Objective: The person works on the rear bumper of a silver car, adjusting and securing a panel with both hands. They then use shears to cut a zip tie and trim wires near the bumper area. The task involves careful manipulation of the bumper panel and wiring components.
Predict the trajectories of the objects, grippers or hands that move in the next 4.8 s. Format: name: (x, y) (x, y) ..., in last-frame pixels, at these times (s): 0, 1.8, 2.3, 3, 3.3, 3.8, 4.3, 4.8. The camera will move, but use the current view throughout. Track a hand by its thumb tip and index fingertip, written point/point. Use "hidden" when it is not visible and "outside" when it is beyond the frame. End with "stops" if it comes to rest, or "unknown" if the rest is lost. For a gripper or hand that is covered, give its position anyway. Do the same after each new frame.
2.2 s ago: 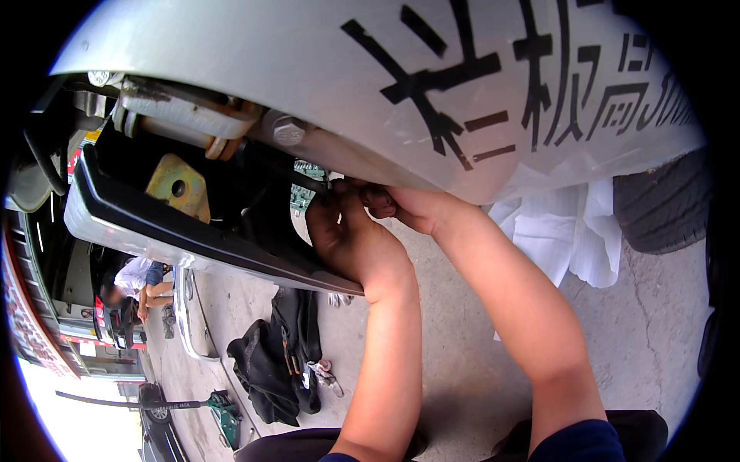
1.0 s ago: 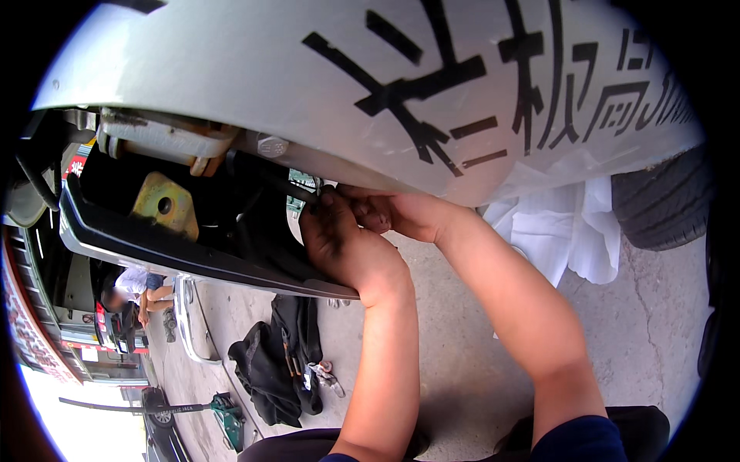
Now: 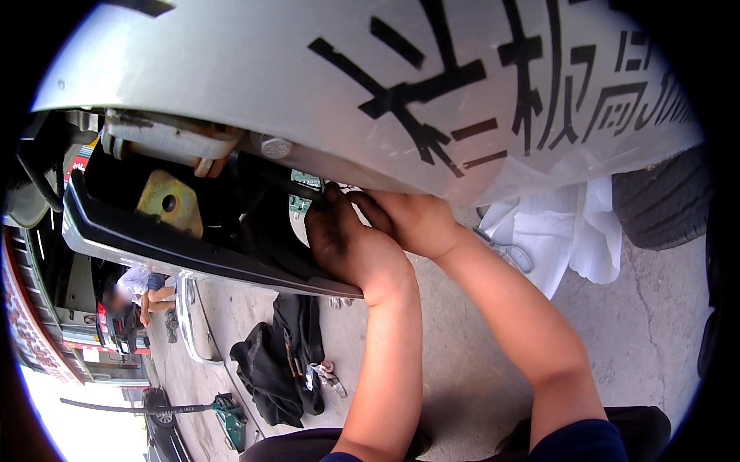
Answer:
black sleeved wire: (304, 191) (306, 191) (304, 191) (305, 198) (302, 198) (295, 205) stops
left hand: (330, 192)/(343, 192) (336, 195)/(345, 190) (333, 194)/(337, 187) (329, 199)/(332, 193) (324, 201)/(336, 197) (322, 202)/(332, 198) (313, 199)/(309, 197) (314, 195)/(312, 198)
right hand: (359, 197)/(355, 174) (353, 192)/(355, 196) (351, 196)/(347, 183) (349, 202)/(340, 184) (346, 187)/(340, 197) (338, 188)/(331, 194) (334, 191)/(327, 198) (360, 192)/(357, 202)

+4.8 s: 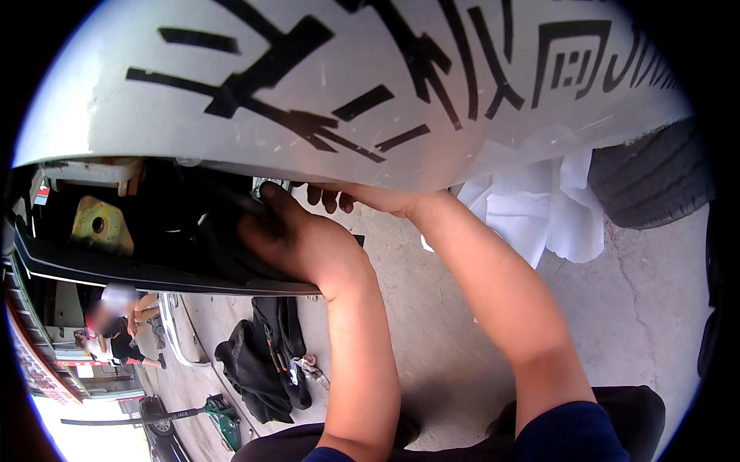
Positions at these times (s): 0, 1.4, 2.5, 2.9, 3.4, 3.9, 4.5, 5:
small roll of tape: hidden hidden (329, 186) (311, 192) (302, 187) (287, 185) (259, 190) (248, 195)
black sleeved wire: (251, 206) (266, 181) (264, 190) (263, 188) (260, 190) (257, 193) (250, 190) hidden
left hand: (268, 189)/(269, 192) (327, 178)/(325, 175) (299, 197)/(281, 200) (291, 198)/(284, 191) (284, 194)/(289, 185) (283, 194)/(299, 191) (285, 195)/(287, 192) (287, 193)/(278, 194)
right hand: (319, 182)/(318, 192) (369, 184)/(365, 166) (345, 170)/(335, 166) (321, 176)/(312, 166) (315, 188)/(305, 169) (316, 183)/(309, 168) (276, 179)/(267, 188) (278, 162)/(273, 159)

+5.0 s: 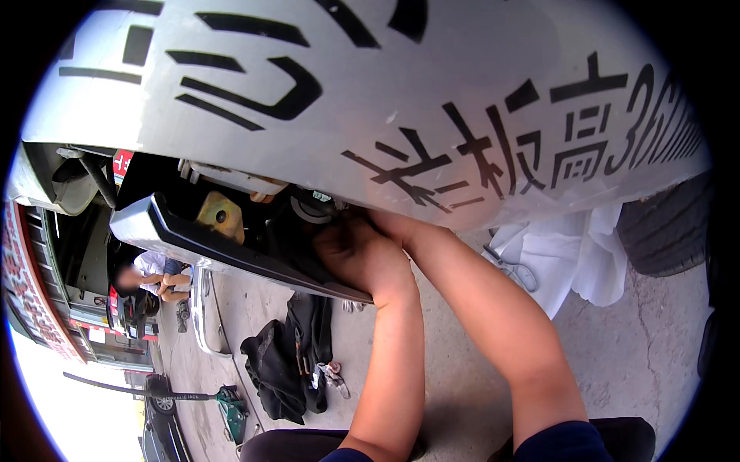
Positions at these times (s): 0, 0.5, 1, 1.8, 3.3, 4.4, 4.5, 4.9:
right hand: (344, 183)/(339, 180) (344, 163)/(341, 158) (345, 156)/(344, 149) (349, 157)/(350, 145) (374, 195)/(369, 173) (347, 163)/(337, 162) (345, 161)/(336, 160) (349, 155)/(343, 151)

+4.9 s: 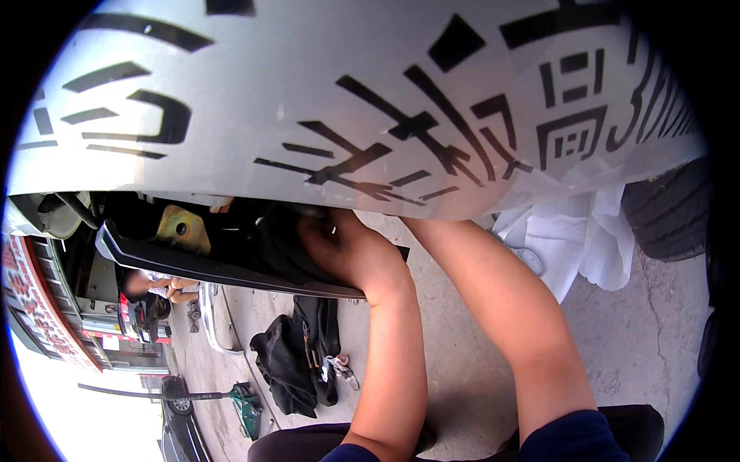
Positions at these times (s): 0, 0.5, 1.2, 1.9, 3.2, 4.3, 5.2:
small roll of tape: (310, 211) (333, 209) (364, 207) hidden hidden hidden hidden
left hand: (330, 200)/(322, 196) (312, 204)/(315, 200) (332, 203)/(339, 199) (332, 205)/(341, 202) (324, 209)/(331, 198) (318, 202)/(319, 201) (327, 210)/(341, 204)
right hand: (334, 148)/(330, 143) (339, 143)/(337, 134) (382, 179)/(384, 158) (347, 199)/(343, 173) unknown

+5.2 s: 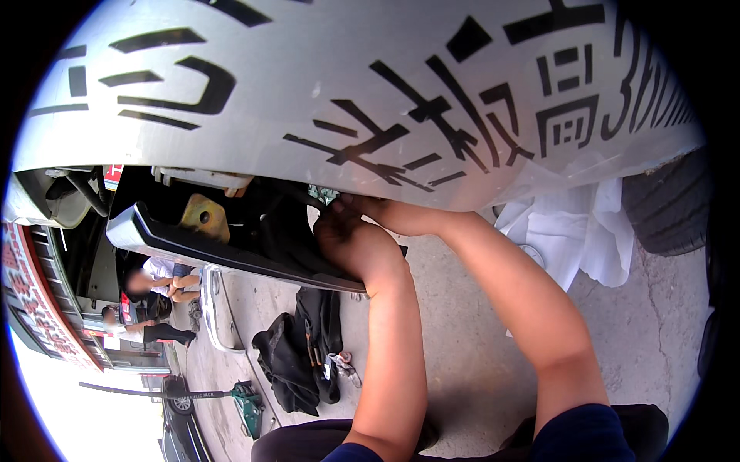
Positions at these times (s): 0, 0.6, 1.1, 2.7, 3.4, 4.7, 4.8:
silver bumper corner panel: (215, 254) (215, 254) (215, 254) (215, 254) (215, 254) (216, 223) (204, 224)
left hand: (332, 204)/(345, 199) (332, 198)/(342, 193) (332, 195)/(338, 186) (333, 186)/(350, 181) (340, 187)/(357, 188) (373, 386)/(363, 378) (323, 380)/(305, 373)
right hand: (348, 200)/(342, 179) (361, 192)/(356, 179) (354, 195)/(345, 174) unknown

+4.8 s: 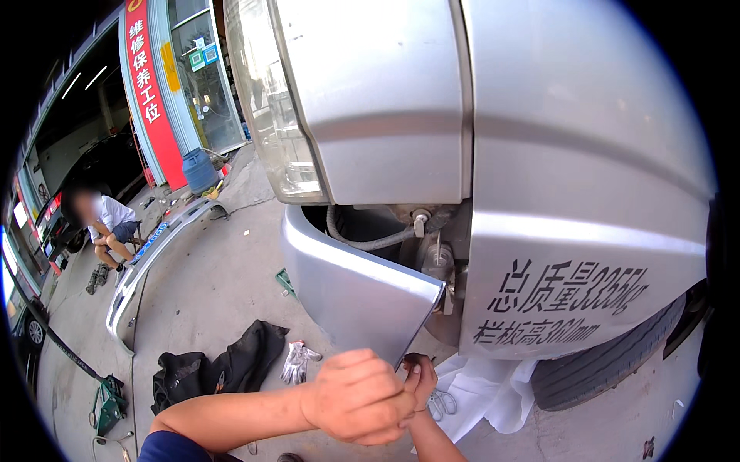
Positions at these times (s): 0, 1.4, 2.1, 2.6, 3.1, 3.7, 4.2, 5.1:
silver bumper corner panel: (358, 295) (324, 274) (331, 268) (335, 269) (323, 266) (349, 256) (373, 273) (367, 280)
left hand: (403, 408)/(410, 398) (267, 250)/(255, 218) (270, 236)/(296, 222) (275, 240)/(304, 226) (271, 235)/(290, 219) (277, 243)/(301, 230) (272, 250)/(307, 229) (268, 247)/(297, 222)
right hand: (415, 362)/(409, 356) (399, 347)/(407, 343) (415, 343)/(420, 332) (418, 338)/(431, 319) (409, 387)/(433, 358) (434, 363)/(430, 330) (444, 363)/(434, 330) (428, 365)/(421, 338)

